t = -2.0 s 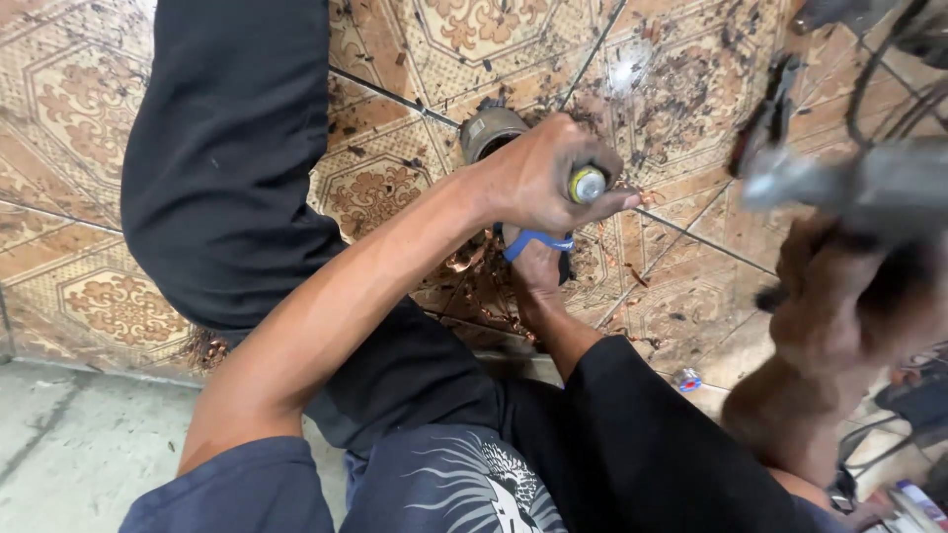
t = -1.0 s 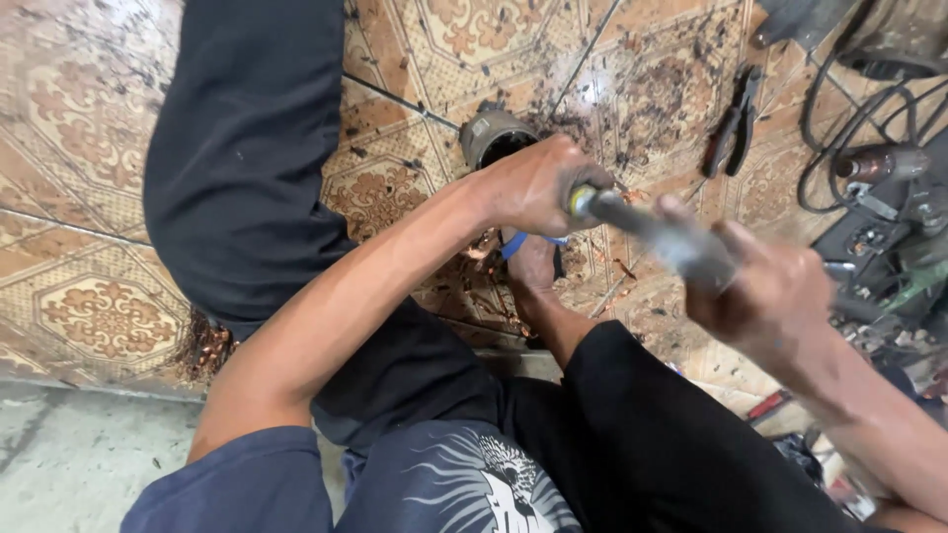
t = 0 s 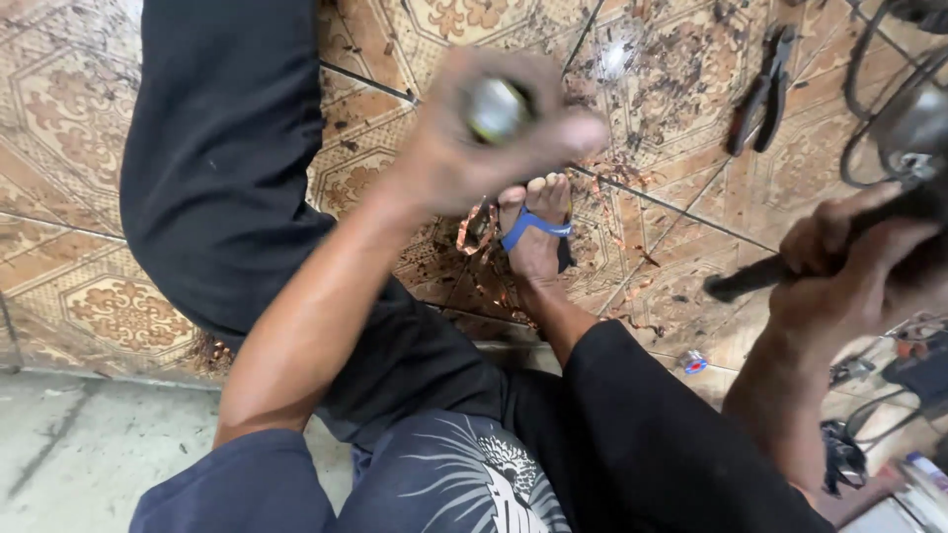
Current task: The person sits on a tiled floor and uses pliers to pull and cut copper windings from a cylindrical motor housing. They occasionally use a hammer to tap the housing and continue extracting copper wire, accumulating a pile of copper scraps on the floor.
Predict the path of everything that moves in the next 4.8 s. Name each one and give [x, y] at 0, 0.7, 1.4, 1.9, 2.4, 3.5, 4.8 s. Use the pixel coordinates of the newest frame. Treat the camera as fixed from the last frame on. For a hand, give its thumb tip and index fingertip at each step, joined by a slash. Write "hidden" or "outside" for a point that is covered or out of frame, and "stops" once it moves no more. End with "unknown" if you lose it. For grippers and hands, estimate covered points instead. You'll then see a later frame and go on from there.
gray cylindrical motor housing: [488, 129] [488, 129] [488, 129] [505, 122] [506, 164] [567, 423] [578, 353]
claw hammer: [859, 230] [696, 132] [676, 191] stops
yellow-handled screwdriver: [496, 108] [383, 184] stops
left hand: [591, 126]/[543, 143] [517, 200]/[473, 211] [475, 191]/[473, 207] [463, 106]/[488, 103] [502, 161]/[531, 163] [608, 517]/[528, 528] [618, 439]/[565, 369]
right hand: [907, 205]/[843, 232] [686, 138]/[708, 94] [514, 187]/[520, 147] [672, 345]/[721, 267] [852, 351]/outside [568, 427]/[567, 396] [590, 384]/[570, 346]

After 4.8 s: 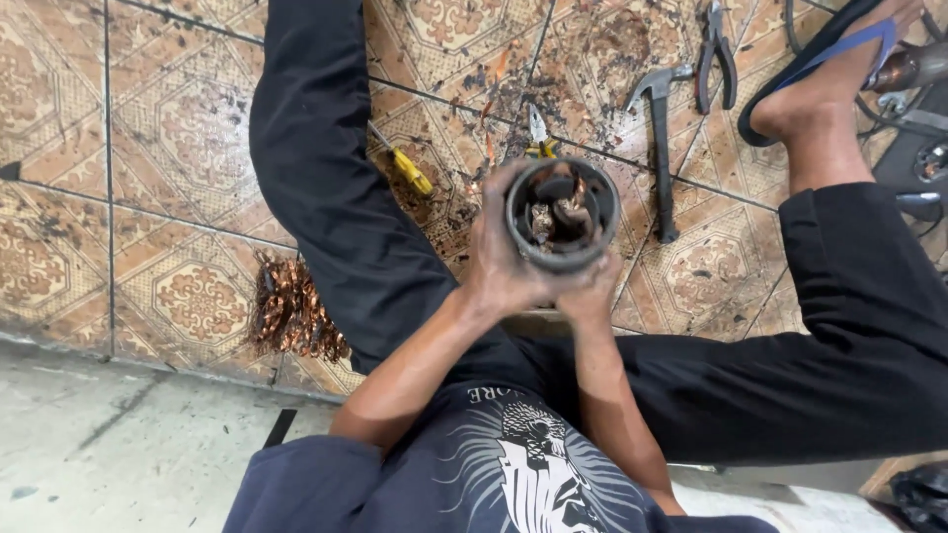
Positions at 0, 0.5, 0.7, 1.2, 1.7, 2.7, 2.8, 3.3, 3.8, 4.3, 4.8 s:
gray cylindrical motor housing: [560, 213] [493, 175] [508, 183] [500, 201] [468, 145] [496, 160] [498, 163] [492, 163] [495, 165] [496, 179] [506, 177]
yellow and green pliers: [541, 139] [541, 139] [541, 139] [541, 139] [544, 154] [563, 267] [572, 279] [564, 248] [550, 222] [547, 228] [559, 226]
left hand: [596, 256]/[523, 160] [531, 202]/[452, 153] [506, 220]/[460, 170] [510, 193]/[504, 164] [436, 127]/[472, 123] [480, 144]/[501, 140] [477, 144]/[503, 144] [476, 144]/[497, 143] [482, 149]/[496, 144] [487, 153]/[503, 154] [492, 146]/[516, 156]
right hand: [578, 249]/[558, 224] [552, 193]/[549, 178] [553, 181]/[556, 160] [523, 181]/[515, 167] [522, 190]/[551, 174] [583, 275]/[582, 288] [596, 282]/[585, 293] [549, 278]/[560, 273] [539, 254]/[566, 243] [531, 258]/[550, 238] [547, 253]/[566, 245]

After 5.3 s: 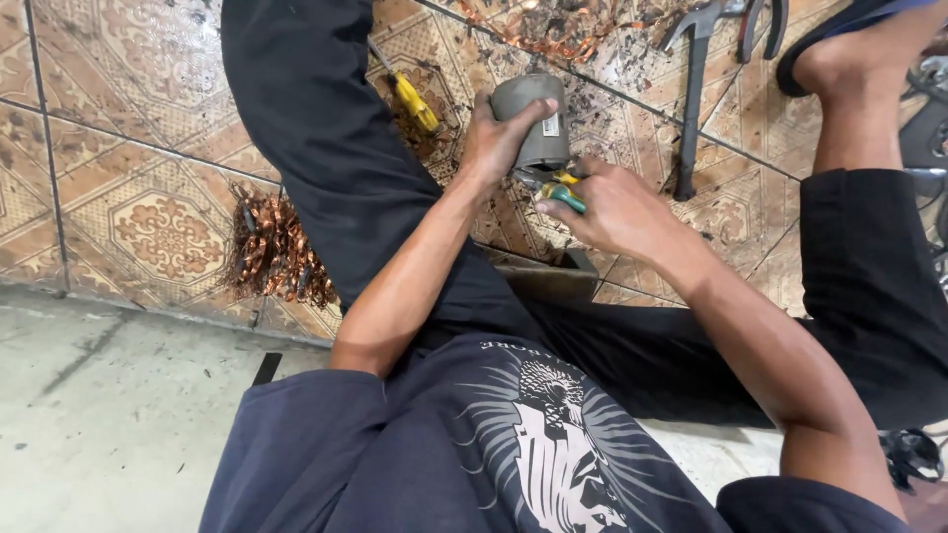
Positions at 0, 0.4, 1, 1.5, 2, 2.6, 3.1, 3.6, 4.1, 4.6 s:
gray cylindrical motor housing: [530, 124] [539, 118] [534, 111] [548, 119] [530, 96] [530, 92] [545, 104] [563, 119] [560, 127] [572, 157]
yellow and green pliers: [552, 187] [567, 184] [560, 183] [559, 193] [555, 192] [560, 216] [566, 205] [574, 228] [569, 234] [601, 259]
left hand: [551, 104]/[511, 93] [548, 90]/[548, 95] [544, 87]/[520, 73] [555, 91]/[563, 92] [506, 54]/[542, 65] [503, 69]/[520, 57] [511, 84]/[539, 71] [540, 76]/[568, 87] [571, 84]/[580, 106] [597, 141]/[590, 129]
right hand: [539, 210]/[580, 216] [562, 211]/[587, 221] [547, 200]/[575, 210] [555, 199]/[558, 212] [578, 192]/[574, 231] [584, 204]/[586, 230] [570, 201]/[563, 260] [598, 229]/[600, 288] [569, 226]/[573, 276] [620, 250]/[622, 284]

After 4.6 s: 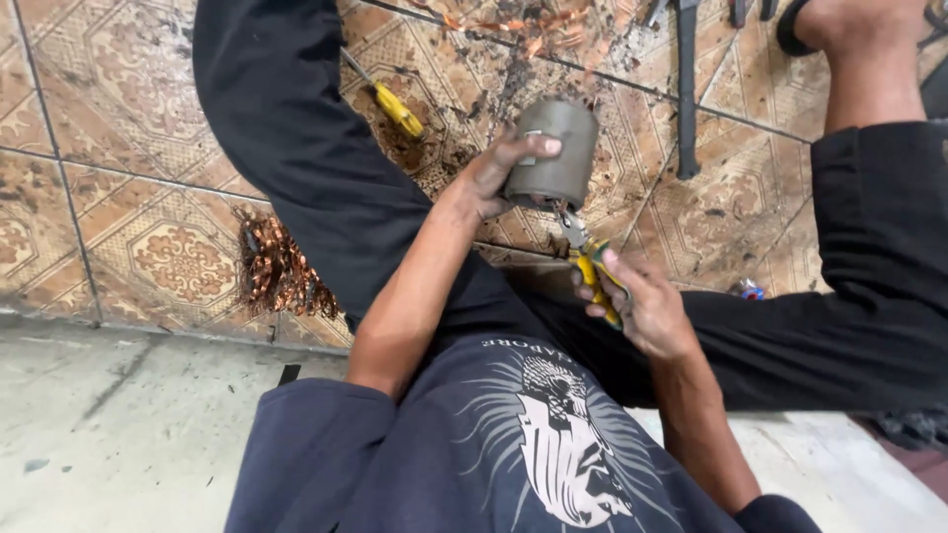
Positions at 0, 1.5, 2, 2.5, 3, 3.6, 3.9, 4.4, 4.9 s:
gray cylindrical motor housing: [551, 154] [503, 100] [528, 107] [583, 50] [548, 81] [570, 96] [565, 90] [519, 56] [527, 64]
yellow and green pliers: [585, 256] [547, 209] [578, 204] [633, 187] [564, 208] [581, 179] [583, 174] [557, 127] [552, 134]
left hand: [570, 137]/[569, 123] [475, 77]/[525, 77] [512, 80]/[546, 70] outside/[594, 6] [516, 38]/[559, 50] [553, 64]/[584, 71] [566, 61]/[548, 56] [499, 26]/[512, 33] [517, 37]/[518, 58]
right hand: [603, 246]/[608, 279] [567, 203]/[550, 206] [571, 205]/[555, 224] [650, 190]/[623, 244] [591, 208]/[590, 247] [600, 183]/[578, 237] [570, 184]/[570, 218] [569, 114]/[564, 178] [546, 115]/[545, 179]

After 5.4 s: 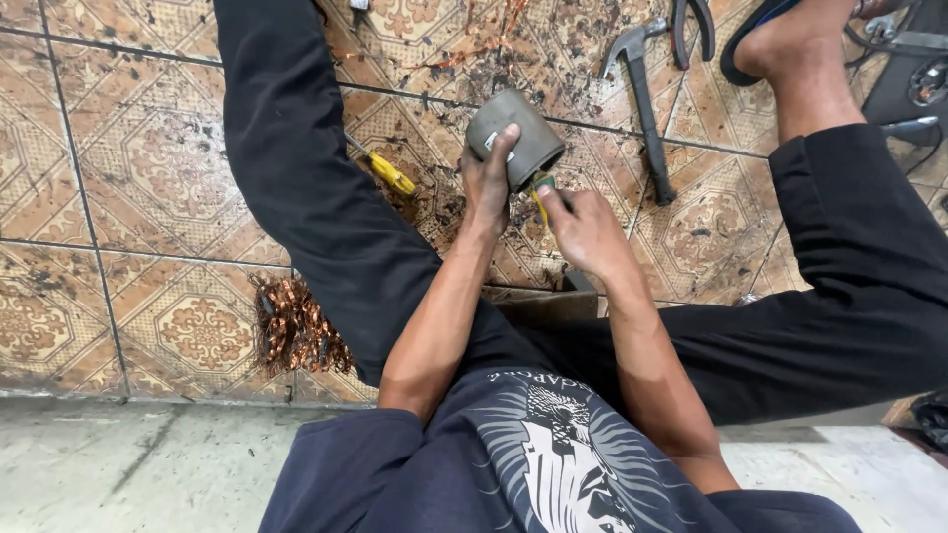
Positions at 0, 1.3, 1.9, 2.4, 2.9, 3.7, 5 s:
gray cylindrical motor housing: [514, 141] [507, 137] [493, 140] [481, 125] stops
yellow and green pliers: [542, 191] [535, 188] [527, 193] [511, 169] [533, 178] [524, 168] [516, 169]
left hand: [518, 112]/[494, 120] [501, 112]/[499, 122] [496, 108]/[474, 126] [445, 104]/[492, 102] [465, 106]/[491, 106] [480, 88]/[482, 100] [465, 97]/[487, 103]
right hand: [540, 198]/[552, 245] [529, 203]/[529, 244] [516, 219]/[537, 231] [510, 182]/[520, 217] [538, 167]/[544, 214] [517, 196]/[533, 218] [506, 196]/[525, 232]

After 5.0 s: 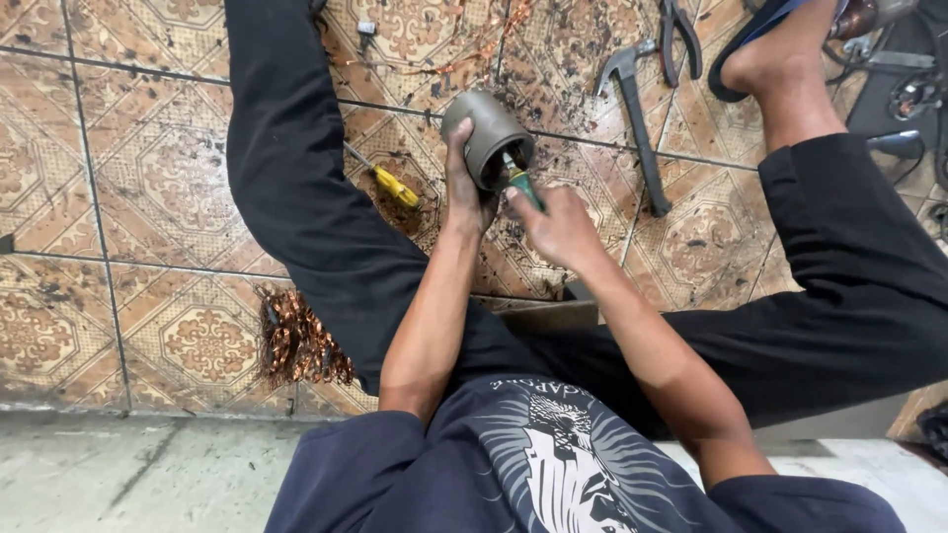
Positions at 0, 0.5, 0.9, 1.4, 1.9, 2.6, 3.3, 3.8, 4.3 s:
gray cylindrical motor housing: [487, 139] [490, 138] [495, 140] [486, 139] [493, 132] [494, 131] [493, 135] [495, 142] [506, 154]
yellow and green pliers: [517, 179] [522, 191] [522, 186] [519, 174] [518, 162] [526, 188] [522, 194] [520, 207] [516, 194]
left hand: [468, 112]/[489, 119] [477, 119]/[487, 118] [498, 115]/[478, 118] [482, 114]/[480, 119] [477, 109]/[497, 110] [486, 120]/[492, 108] [482, 120]/[489, 111] [485, 117]/[497, 120] [510, 132]/[510, 131]
right hand: [508, 205]/[527, 239] [535, 175]/[547, 216] [505, 200]/[514, 233] [511, 190]/[519, 187] [510, 174]/[516, 200] [534, 167]/[525, 182] [537, 179]/[531, 195] [510, 195]/[503, 203] [495, 215]/[499, 224]

